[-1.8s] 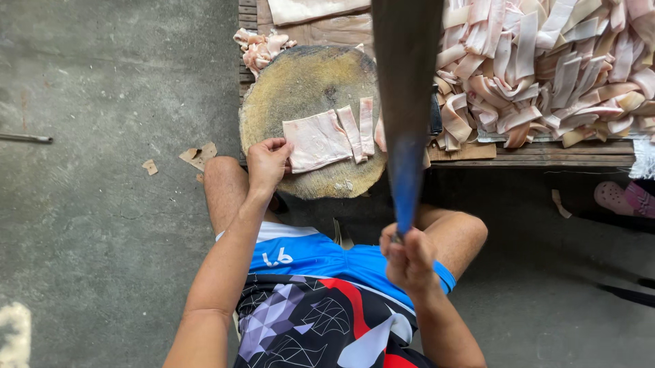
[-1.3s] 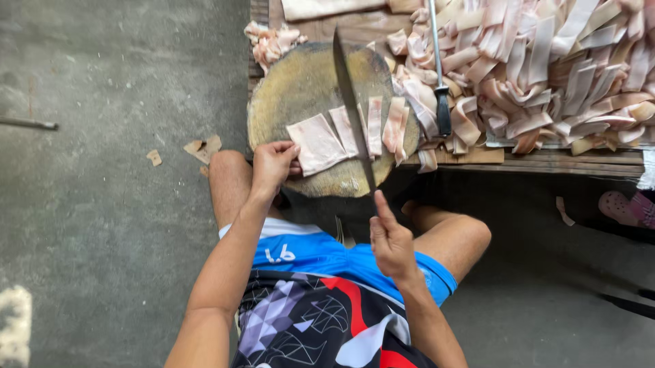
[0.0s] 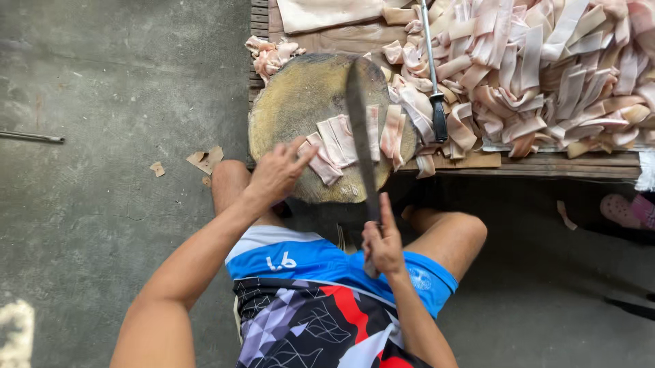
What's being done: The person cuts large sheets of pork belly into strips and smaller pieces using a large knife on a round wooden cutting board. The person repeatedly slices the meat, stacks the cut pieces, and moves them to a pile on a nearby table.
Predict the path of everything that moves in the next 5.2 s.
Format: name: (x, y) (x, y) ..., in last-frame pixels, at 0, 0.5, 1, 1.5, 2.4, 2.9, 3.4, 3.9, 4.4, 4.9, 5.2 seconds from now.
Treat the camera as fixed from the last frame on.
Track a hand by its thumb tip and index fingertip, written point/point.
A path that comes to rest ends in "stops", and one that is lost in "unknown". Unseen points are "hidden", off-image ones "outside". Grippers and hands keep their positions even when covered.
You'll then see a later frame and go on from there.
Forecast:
large knife: (364, 158) (468, 173) (490, 159) (481, 146) (449, 162) (485, 142) (375, 132) (364, 125) (611, 107) (371, 146) (356, 114)
small piece of pork skin: (321, 158) (366, 145) (400, 102) hidden hidden hidden hidden hidden hidden hidden hidden
long sheet of pork skin: hidden outside outside outside (379, 49) (422, 77) (343, 121) (338, 120) (339, 122) (337, 126) (332, 122)
left hand: (296, 168)/(316, 147) (367, 154)/(394, 150) (395, 122)/(402, 108) (362, 43)/(358, 17) (381, 14)/(389, 17) (403, 36)/(414, 33) (270, 158)/(263, 153) (271, 140)/(270, 133) (259, 161)/(256, 148) (251, 162)/(249, 143) (245, 139)/(243, 131)
right hand: (368, 223)/(384, 193) (442, 234)/(440, 206) (458, 227)/(453, 195) (443, 211)/(446, 184) (424, 222)/(424, 199) (444, 215)/(447, 187) (378, 204)/(391, 177) (380, 196)/(384, 168) (490, 242)/(476, 212) (390, 203)/(393, 177) (379, 185)/(381, 159)

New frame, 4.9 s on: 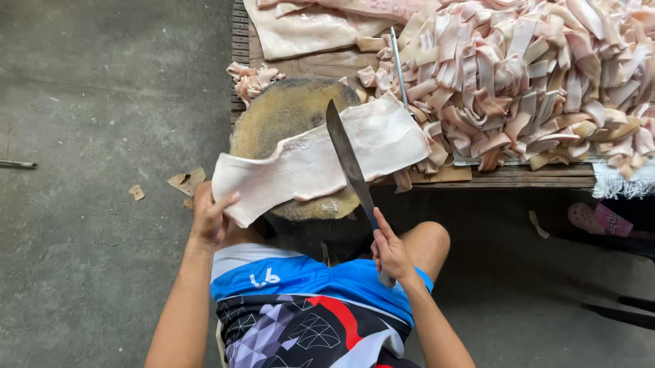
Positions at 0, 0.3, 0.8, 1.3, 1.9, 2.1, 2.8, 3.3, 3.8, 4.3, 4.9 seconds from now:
large knife: (354, 176) (339, 147) (369, 127) (333, 148) (489, 154) (329, 157) (324, 153) (323, 158) (304, 149) (420, 128) (314, 152)
long sheet of pork skin: (322, 158) (318, 154) (277, 178) (275, 174) (280, 177) (271, 178) (273, 174) (273, 175) (270, 178) (276, 173) (286, 211)
left hand: (240, 193)/(237, 175) (233, 171)/(231, 164) (226, 183)/(226, 173) (234, 183)/(230, 171) (233, 187)/(226, 174) (233, 189)/(228, 177) (244, 179)/(243, 173) (244, 183)/(241, 174) (248, 183)/(245, 175) (246, 180)/(243, 172) (280, 236)/(276, 231)
right hand: (375, 229)/(376, 205) (364, 213)/(365, 188) (373, 232)/(389, 206) (353, 225)/(357, 199) (411, 261)/(405, 247) (349, 228)/(350, 206) (345, 223)/(348, 196) (344, 226)/(344, 204) (331, 226)/(330, 201) (346, 222)/(349, 200) (337, 237)/(341, 211)

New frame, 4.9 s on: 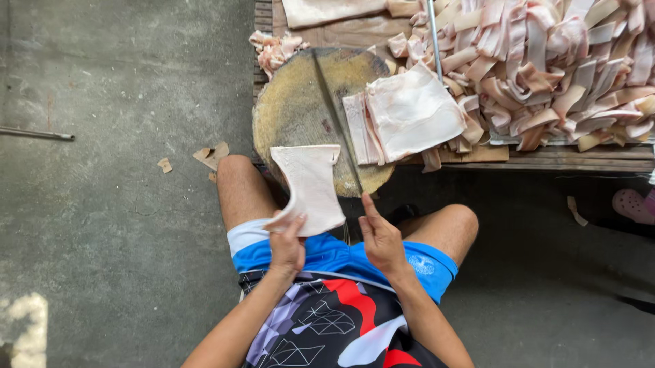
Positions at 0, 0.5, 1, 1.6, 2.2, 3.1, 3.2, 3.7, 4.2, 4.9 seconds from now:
large knife: (340, 128) (354, 123) (373, 127) (346, 113) (362, 136) (330, 136) (334, 143) (365, 126) (343, 121) (364, 128)
long sheet of pork skin: (309, 189) (313, 190) (295, 172) (304, 150) (304, 150) (304, 147) (308, 151) (316, 146) (326, 154) (302, 146)
left hand: (303, 214)/(299, 208) (313, 222)/(303, 220) (271, 189)/(259, 171) (282, 139)/(277, 134) (286, 136)/(283, 131) (283, 149)/(278, 132) (281, 146)/(276, 129) (294, 141)/(286, 124) (300, 143)/(299, 139) (279, 138)/(279, 137)
right hand: (361, 218)/(367, 192) (368, 234)/(378, 210) (377, 209)/(386, 183) (374, 217)/(381, 189) (386, 210)/(390, 185) (359, 215)/(361, 192) (360, 211)/(361, 186) (380, 208)/(390, 179) (362, 203)/(368, 174) (374, 203)/(382, 178)

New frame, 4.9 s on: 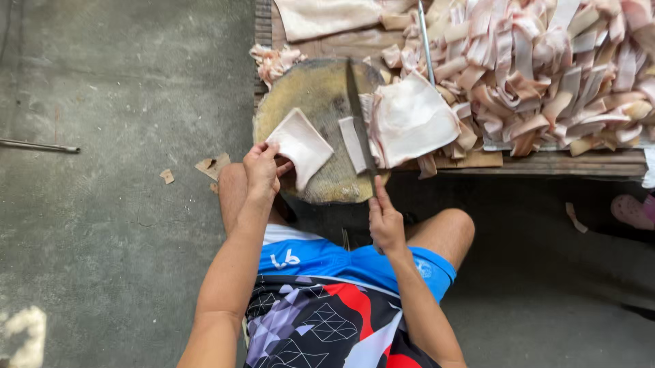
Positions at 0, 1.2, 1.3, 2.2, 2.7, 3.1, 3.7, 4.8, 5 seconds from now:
large knife: (361, 128) (344, 124) (354, 116) (424, 107) (370, 138) (455, 152) (446, 147) (516, 146) (519, 143)
long sheet of pork skin: (301, 146) (307, 142) (310, 149) (313, 146) (321, 146) (358, 146) (344, 147) hidden hidden
square piece of pork skin: (414, 120) (414, 120) (414, 120) (414, 120) (414, 120) (414, 120) (414, 120) (460, 99) (458, 105)
left hand: (278, 138)/(278, 137) (296, 163)/(297, 164) (299, 162)/(302, 163) (284, 169)/(289, 168) (319, 171)/(316, 148) (319, 157)/(380, 148) (308, 171)/(370, 156) (403, 120)/(424, 104) (407, 103)/(409, 101)
right hand: (372, 201)/(379, 176) (363, 208)/(367, 183) (371, 205)/(376, 175) (374, 229)/(393, 212) (385, 219)/(405, 183) (447, 206)/(436, 181) (440, 209)/(429, 181) (470, 210)/(477, 176) (471, 210)/(479, 176)

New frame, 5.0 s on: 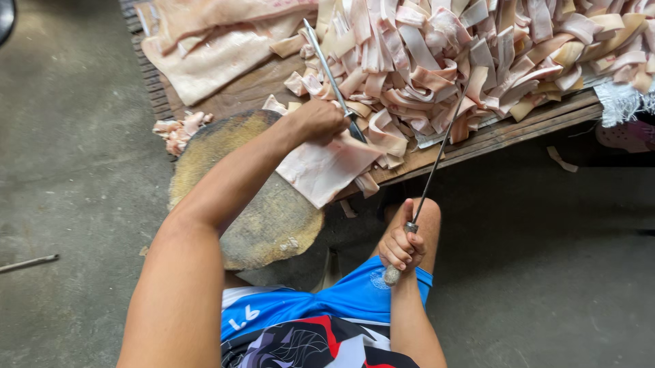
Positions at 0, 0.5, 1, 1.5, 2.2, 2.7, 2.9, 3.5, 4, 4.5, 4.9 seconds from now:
large knife: (440, 155) (421, 171) (289, 179) (333, 157) (301, 165) (303, 179) (294, 159) (292, 186) (262, 175) (366, 148) (287, 187)
square piece of pork skin: (327, 167) (273, 203) (255, 202) (254, 206) (244, 210) (246, 216) (249, 207) (232, 219) (249, 211) stops
left hand: (331, 132)/(333, 130) (226, 173)/(230, 164) (231, 187)/(226, 180) (228, 203)/(229, 190) (222, 206)/(218, 191) (220, 209)/(218, 196) (225, 204)/(222, 191) (220, 214)/(217, 201) (233, 206)/(230, 194) (235, 204)/(227, 190) (236, 203)/(227, 196)
right hand: (411, 238)/(409, 200) (403, 252)/(397, 215) (327, 250)/(325, 226) (357, 282)/(369, 269) (332, 243)/(332, 213) (336, 248)/(335, 222) (333, 249)/(332, 217) (334, 253)/(330, 230) (310, 256)/(304, 233) (349, 288)/(332, 279) (326, 252)/(322, 227)

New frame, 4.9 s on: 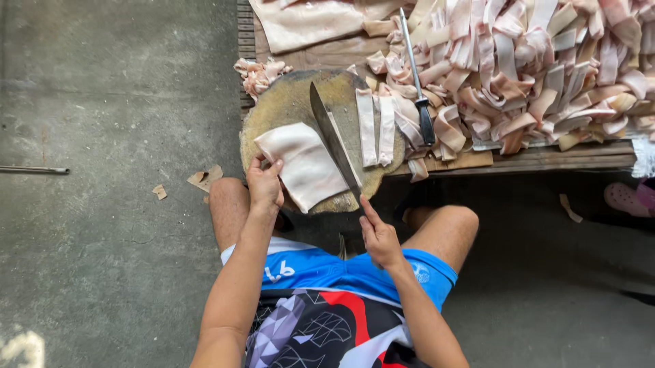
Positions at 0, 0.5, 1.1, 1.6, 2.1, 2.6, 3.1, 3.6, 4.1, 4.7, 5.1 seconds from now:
large knife: (339, 151) (333, 147) (333, 144) (435, 120) (344, 136) (369, 113) (337, 137) (321, 146) (371, 131) (368, 130) (320, 159)
left hand: (281, 158)/(273, 150) (278, 161)/(269, 151) (275, 176)/(278, 171) (269, 172)/(269, 164) (281, 171)/(282, 165) (275, 171)/(276, 165) (275, 176)/(276, 171) (279, 176)/(279, 172) (284, 169)/(284, 172) (268, 173)/(271, 176) (278, 182)/(275, 165)
right hand: (361, 221)/(362, 196) (365, 230)/(366, 206) (361, 227)/(363, 202) (389, 235)/(383, 227) (363, 223)/(366, 196) (389, 243)/(389, 224) (364, 225)/(367, 193) (347, 225)/(347, 203) (369, 252)/(380, 234) (372, 251)/(378, 233) (346, 234)/(359, 203)

